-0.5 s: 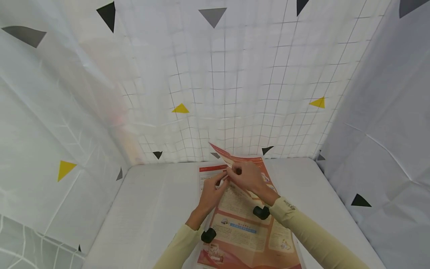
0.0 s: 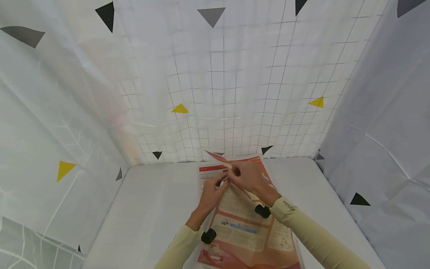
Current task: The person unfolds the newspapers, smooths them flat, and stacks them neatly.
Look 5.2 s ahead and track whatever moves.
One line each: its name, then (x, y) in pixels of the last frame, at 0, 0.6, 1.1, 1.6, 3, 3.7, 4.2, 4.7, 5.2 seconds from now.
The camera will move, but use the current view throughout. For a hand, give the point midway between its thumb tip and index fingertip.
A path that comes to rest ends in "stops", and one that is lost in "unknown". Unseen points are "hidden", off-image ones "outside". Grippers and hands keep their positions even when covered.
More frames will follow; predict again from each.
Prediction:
newspaper with orange cover and red headers: (245, 217) (246, 218) (246, 218) (247, 218) (235, 210) (228, 208) (227, 209) (229, 209) (235, 209)
left hand: (235, 175) (230, 187) unknown
right hand: (238, 174) (243, 171) (247, 167) (253, 163) (279, 159) (297, 159) (304, 169) (314, 177) (323, 183)

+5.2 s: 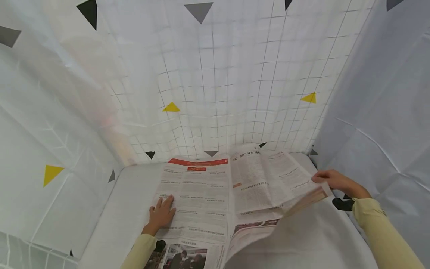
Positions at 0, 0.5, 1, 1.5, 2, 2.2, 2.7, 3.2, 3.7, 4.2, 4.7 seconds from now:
right hand: (316, 179) (319, 182) (320, 187) (321, 188) (319, 191) (319, 192) (326, 188) (312, 188) (299, 194) (296, 198) unknown

